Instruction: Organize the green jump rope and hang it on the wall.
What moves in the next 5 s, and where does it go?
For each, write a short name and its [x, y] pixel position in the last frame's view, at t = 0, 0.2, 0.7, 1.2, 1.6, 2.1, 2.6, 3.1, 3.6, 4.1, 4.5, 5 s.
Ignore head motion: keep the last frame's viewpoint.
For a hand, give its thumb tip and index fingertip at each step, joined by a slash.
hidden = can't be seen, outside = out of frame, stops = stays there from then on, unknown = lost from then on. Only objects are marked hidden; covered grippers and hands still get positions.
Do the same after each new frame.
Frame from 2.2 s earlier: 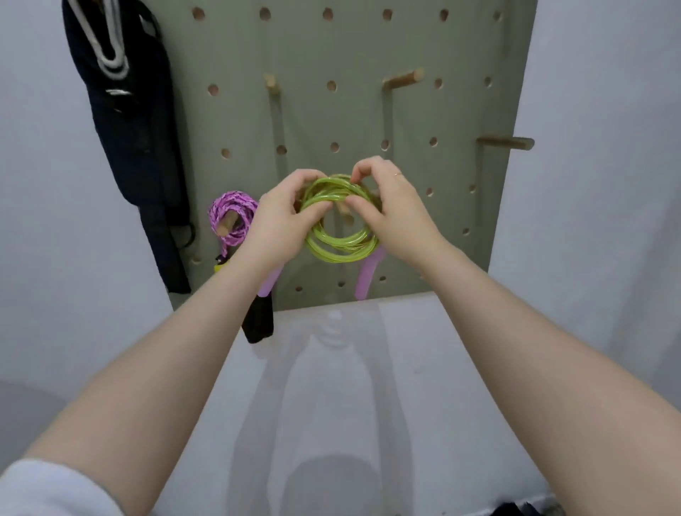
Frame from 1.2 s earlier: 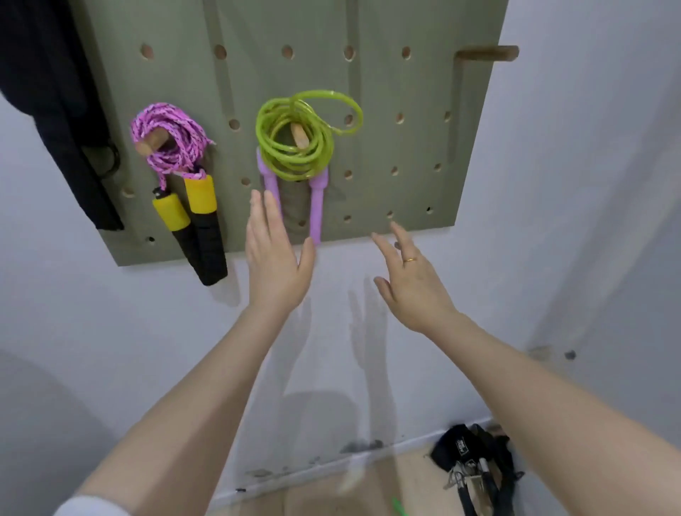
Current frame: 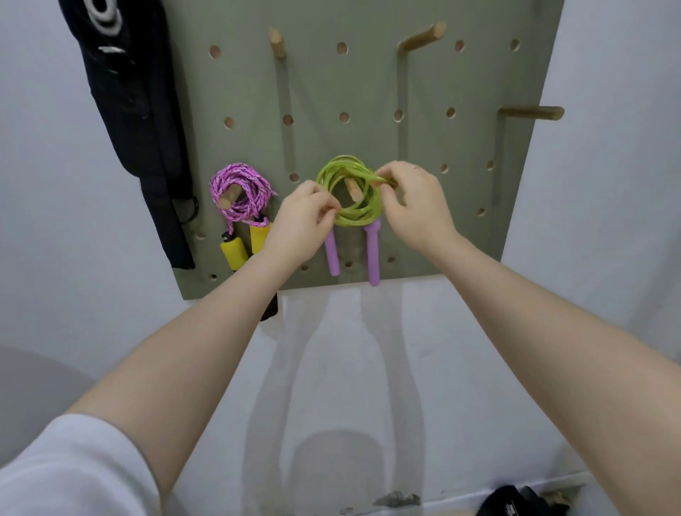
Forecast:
lime green jump rope with purple handles: [350, 195] [343, 196] [360, 198] [353, 203] [391, 232] [375, 252] [345, 206] [351, 196] [347, 189] [357, 195] stops
left hand: [328, 205]/[335, 204] [313, 164]/[319, 178] [342, 190]/[327, 162] [347, 209]/[350, 198] [379, 217]/[362, 193] [388, 231]/[385, 236] [360, 180]/[353, 188] [345, 167]/[347, 143] [342, 177]/[328, 139] [365, 217]/[330, 169] [357, 250]/[335, 194] [346, 232]/[338, 179]
right hand: [385, 181]/[374, 174] [356, 216]/[365, 222] [364, 215]/[394, 157] [360, 208]/[362, 181] [394, 217]/[399, 218] [365, 273]/[357, 251] [366, 184]/[364, 158] [360, 173]/[358, 150] [359, 192]/[365, 151] [374, 237]/[397, 182] [404, 255]/[394, 202] [378, 235]/[372, 190]

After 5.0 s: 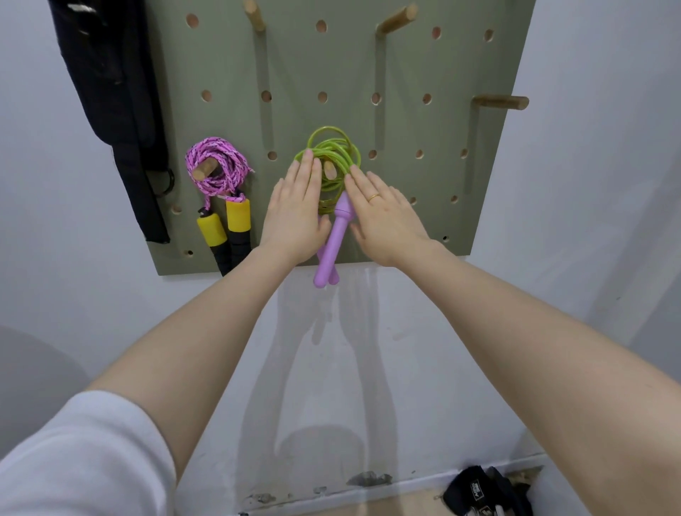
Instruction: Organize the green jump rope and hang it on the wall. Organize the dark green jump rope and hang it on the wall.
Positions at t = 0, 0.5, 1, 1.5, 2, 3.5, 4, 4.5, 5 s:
lime green jump rope with purple handles: [331, 172] [331, 156] [319, 171] [324, 169] [320, 170] hidden hidden hidden hidden
left hand: [321, 210]/[314, 158] [288, 178]/[316, 138] [302, 189]/[306, 130] [306, 183]/[307, 133] [302, 147]/[304, 132] outside outside outside outside
right hand: [352, 213]/[347, 170] [349, 163]/[358, 161] [347, 159]/[335, 154] [341, 155]/[345, 149] [335, 175]/[351, 140] outside outside outside outside

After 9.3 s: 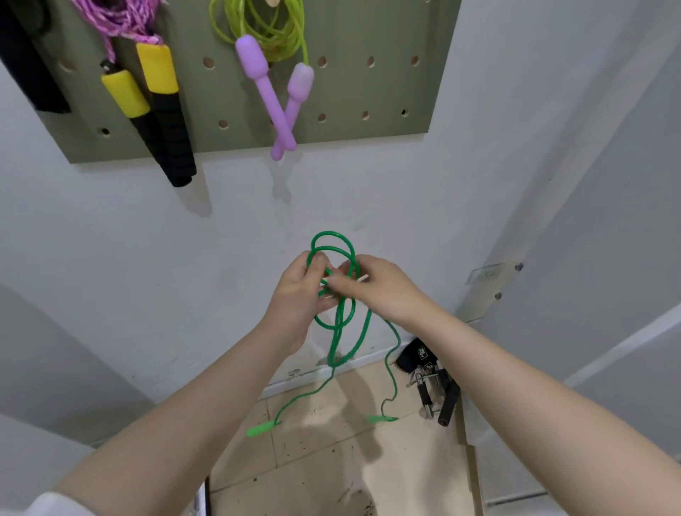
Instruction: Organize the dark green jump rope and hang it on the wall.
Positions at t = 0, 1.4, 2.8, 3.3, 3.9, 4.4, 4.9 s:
dark green jump rope with green handles: [338, 298] [309, 306] [370, 369] [366, 326] [433, 352] [414, 338] [420, 340]
left hand: [321, 254]/[333, 264] [289, 308]/[280, 326] [377, 302]/[398, 314] [381, 241]/[368, 271] [435, 309]/[442, 303] [437, 291]/[470, 278] [437, 303]/[448, 326]
right hand: [326, 277]/[338, 286] [378, 214]/[372, 199] [407, 302]/[398, 278] [407, 298]/[420, 317] [434, 328]/[452, 333] [440, 318]/[439, 335] [438, 309]/[450, 311]

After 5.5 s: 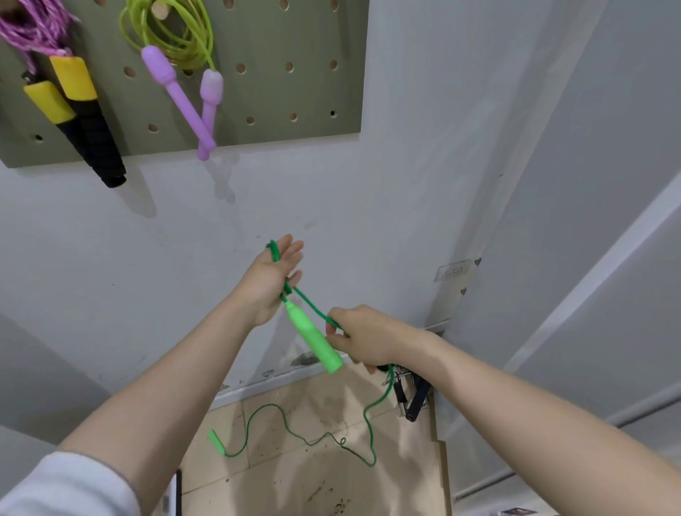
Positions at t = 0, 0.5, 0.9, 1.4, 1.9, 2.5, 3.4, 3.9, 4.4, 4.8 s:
dark green jump rope with green handles: [286, 285] [328, 287] [305, 275] [316, 298] [288, 278] [327, 284] [332, 273] [333, 306] [317, 271] [344, 309]
left hand: [299, 255]/[292, 238] [321, 231]/[373, 278] [313, 232]/[318, 228] [308, 242]/[365, 293] [306, 242]/[296, 235] [351, 227]/[395, 251] [364, 242]/[374, 233] [354, 264]/[373, 290] [339, 236]/[339, 226] [339, 249]/[394, 325]
right hand: [325, 332]/[334, 336] [339, 223]/[350, 228] [323, 313]/[319, 320] [338, 238]/[339, 246] [333, 366]/[317, 328] [352, 286]/[348, 305] [354, 297]/[356, 321] [353, 263]/[367, 277] [337, 326]/[344, 350] [370, 245]/[381, 254]

